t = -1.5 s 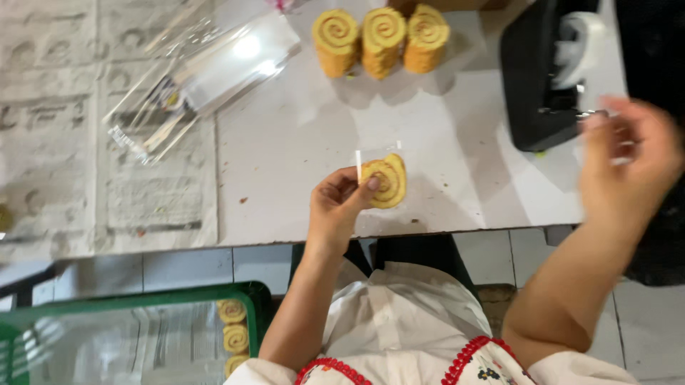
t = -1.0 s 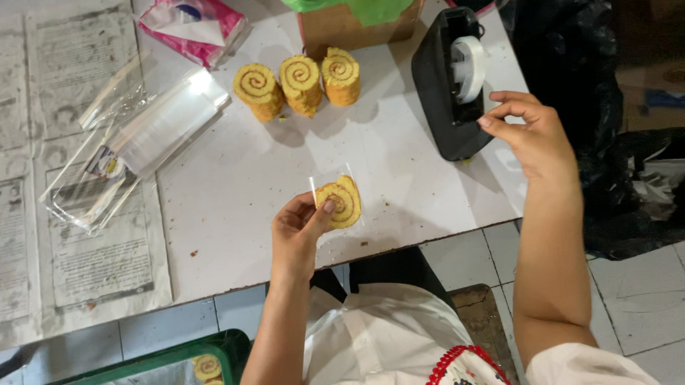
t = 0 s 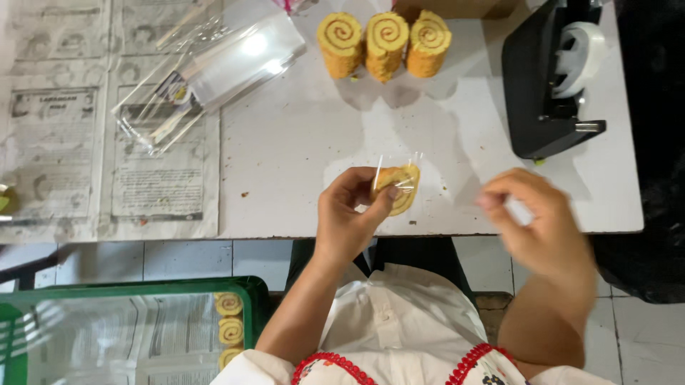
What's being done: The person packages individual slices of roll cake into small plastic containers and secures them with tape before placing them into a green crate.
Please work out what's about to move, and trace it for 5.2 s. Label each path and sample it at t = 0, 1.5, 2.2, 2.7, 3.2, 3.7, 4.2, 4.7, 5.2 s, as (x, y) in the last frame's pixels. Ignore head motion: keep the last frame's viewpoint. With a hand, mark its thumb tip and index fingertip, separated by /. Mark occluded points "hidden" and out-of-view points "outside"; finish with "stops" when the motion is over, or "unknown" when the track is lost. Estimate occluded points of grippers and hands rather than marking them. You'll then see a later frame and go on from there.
yellow roll cake slice in clear wrapper: (396, 188) (314, 167) stops
yellow roll cake slice: (429, 32) (429, 32) (429, 32) (434, 32) (437, 34) (393, 150) (360, 187) (345, 193) (342, 197)
clear plastic wrapper: hidden hidden (323, 205) (331, 197) (343, 196) (337, 196) (344, 205) (349, 196) (352, 193)
left hand: (393, 190)/(388, 182) (220, 198)/(212, 182) (301, 222)/(317, 170) (313, 195)/(330, 168) (321, 196)/(338, 169) (324, 199)/(344, 168) (341, 219)/(347, 177) (334, 195)/(337, 179) (334, 194)/(332, 180)
right hand: (486, 200)/(483, 204) (276, 81)/(264, 78) (328, 183)/(313, 186) (426, 59)/outside (429, 56)/outside (392, 178)/(416, 105) (343, 215)/(372, 157) (387, 185)/(378, 167) (379, 192)/(382, 201)

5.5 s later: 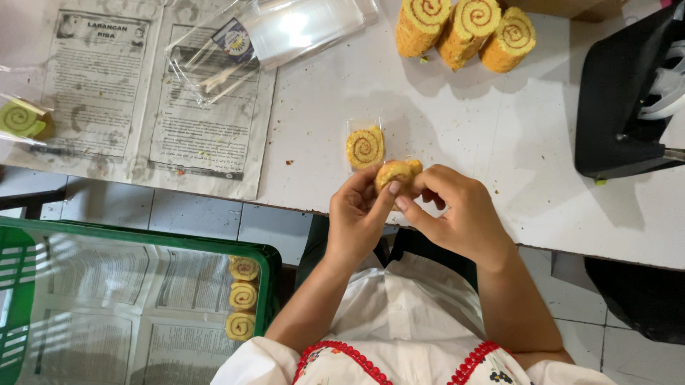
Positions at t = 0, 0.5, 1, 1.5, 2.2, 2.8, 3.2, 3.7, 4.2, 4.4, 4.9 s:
yellow roll cake slice: (398, 176) (412, 201) (420, 165) (410, 186) (407, 181) (411, 171) (451, 173) (458, 165) (463, 181) (456, 184) (391, 176)
clear plastic wrapper: (398, 179) (414, 198) (423, 162) (411, 183) (407, 176) (409, 167) (448, 169) (455, 160) (462, 181) (454, 184) (391, 176)
left hand: (396, 184)/(391, 165) (406, 208)/(392, 152) (415, 189)/(401, 163) (409, 192)/(395, 174) (403, 180)/(390, 171) (399, 168)/(387, 163) (446, 170)/(435, 161) (457, 162)/(445, 153) (460, 181)/(451, 168) (451, 186)/(444, 172) (384, 169)/(380, 159)
right hand: (402, 198)/(413, 201) (422, 210)/(415, 164) (420, 179)/(442, 163) (430, 184)/(426, 172) (424, 176)/(423, 167) outside (645, 140)/(648, 139) (617, 172)/(624, 177) (555, 205)/(562, 179) (480, 199)/(508, 135) (406, 179)/(406, 176)

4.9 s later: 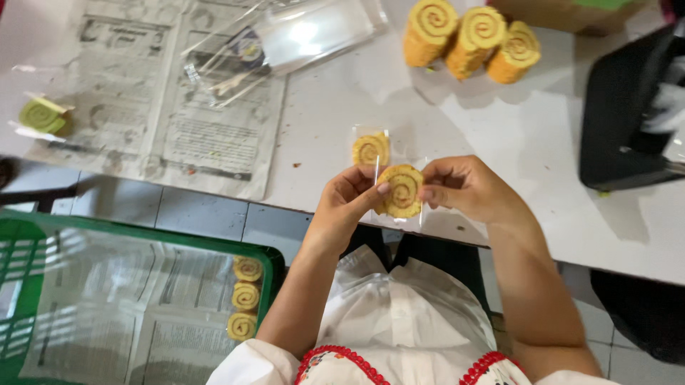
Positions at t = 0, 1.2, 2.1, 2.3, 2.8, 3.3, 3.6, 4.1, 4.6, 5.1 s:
yellow roll cake slice: (400, 190) (372, 148) stops
yellow roll cake slice: (519, 45) (519, 45) (519, 45) (519, 45) (521, 49) (524, 49) (559, 54) (437, 180) (419, 183) (408, 188)
clear plastic wrapper: (400, 190) (372, 146) stops
clear plastic wrapper: hidden hidden (355, 170) (367, 178) (394, 181) (398, 188) (395, 172) (413, 201) (411, 193) (411, 188)
left hand: (393, 184)/(390, 174) (274, 155)/(272, 142) (342, 181)/(349, 148) (352, 184)/(363, 154) (373, 199)/(381, 156) (385, 198)/(395, 159) (389, 199)/(400, 156) (351, 203)/(431, 169) (411, 209)/(414, 173) (411, 197)/(403, 173)
right hand: (415, 195)/(415, 191) (338, 72)/(331, 59) (434, 129)/(441, 111) (505, 76)/(557, 7) (514, 59)/(547, 10) (511, 68)/(539, 13) (539, 73)/(573, 29) (415, 204)/(455, 153) (424, 196)/(444, 160) (438, 204)/(434, 170)

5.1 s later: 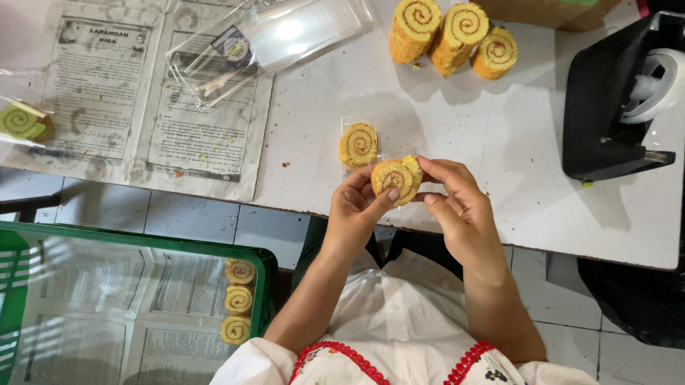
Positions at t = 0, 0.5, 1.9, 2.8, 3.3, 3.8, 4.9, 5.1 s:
yellow roll cake slice: (396, 180) (399, 192) (430, 193) (413, 186) (419, 187) (449, 189) (441, 192) (434, 192)
clear plastic wrapper: (399, 180) (404, 189) (430, 193) (414, 185) (419, 184) (449, 186) (442, 187) (435, 192)
left hand: (400, 189)/(391, 166) (401, 204)/(392, 178) (408, 213)/(388, 152) (417, 191)/(406, 177) (422, 186)/(411, 178) (443, 187)/(436, 186) (436, 193)/(426, 188) (432, 196)/(423, 190)
right hand: (426, 195)/(421, 161) (441, 195)/(441, 211) (435, 203)/(442, 170) (433, 187)/(436, 173) (440, 188)/(441, 174) (625, 145)/(622, 146) (518, 215)/(532, 170) (465, 218)/(483, 138)

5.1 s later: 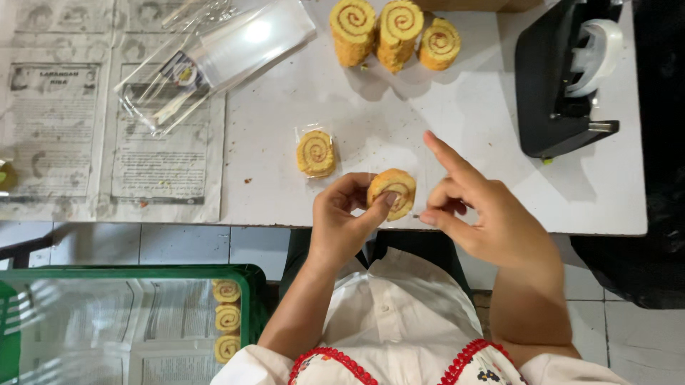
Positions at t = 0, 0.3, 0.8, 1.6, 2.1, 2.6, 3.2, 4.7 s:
yellow roll cake slice: (392, 194) (378, 203) (324, 151) (313, 153) stops
yellow roll cake slice: (440, 42) (440, 42) (440, 42) (440, 42) (440, 42) (440, 42) (440, 42) (370, 172)
clear plastic wrapper: (392, 194) (378, 202) (321, 150) (312, 151) stops
clear plastic wrapper: hidden hidden hidden hidden (259, 126) (351, 212) (343, 185) (349, 194)
left hand: (392, 196)/(384, 192) (380, 202)/(375, 193) (287, 166)/(275, 149) (236, 94)/(245, 85) (251, 123)/(257, 119) (308, 230)/(318, 217) (320, 187)/(338, 162) (327, 201)/(360, 159)
right hand: (425, 215)/(429, 135) (403, 210)/(400, 149) (340, 152)/(343, 152) (374, 146)/(376, 140) (371, 178)/(392, 87) (391, 200)/(387, 184) (454, 97)/(463, 78) (349, 202)/(386, 142)

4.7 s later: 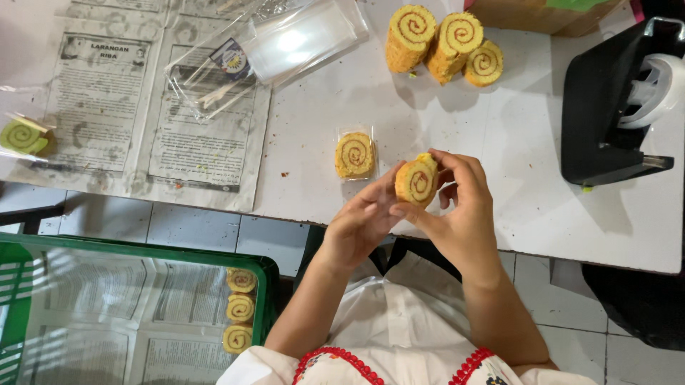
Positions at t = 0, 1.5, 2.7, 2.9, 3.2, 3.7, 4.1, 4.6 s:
yellow roll cake slice: (416, 181) (388, 191) (413, 204) (414, 184) (406, 197) (403, 197) (423, 197) (445, 200)
clear plastic wrapper: (391, 200) (393, 199) (413, 204) (414, 182) (406, 194) (404, 194) (422, 192) (442, 196)
left hand: (369, 204)/(404, 167) (382, 192)/(379, 168) (408, 224)/(388, 161) (412, 214)/(396, 189) (406, 205)/(397, 190) (406, 199)/(398, 191) (415, 196)/(412, 192) (436, 199)/(433, 196)
right hand: (391, 208)/(435, 152) (436, 192)/(440, 197) (428, 209)/(426, 189) (422, 199)/(433, 180) (430, 204)/(431, 179) (423, 200)/(427, 185) (643, 161)/(667, 144) (641, 156)/(640, 162)

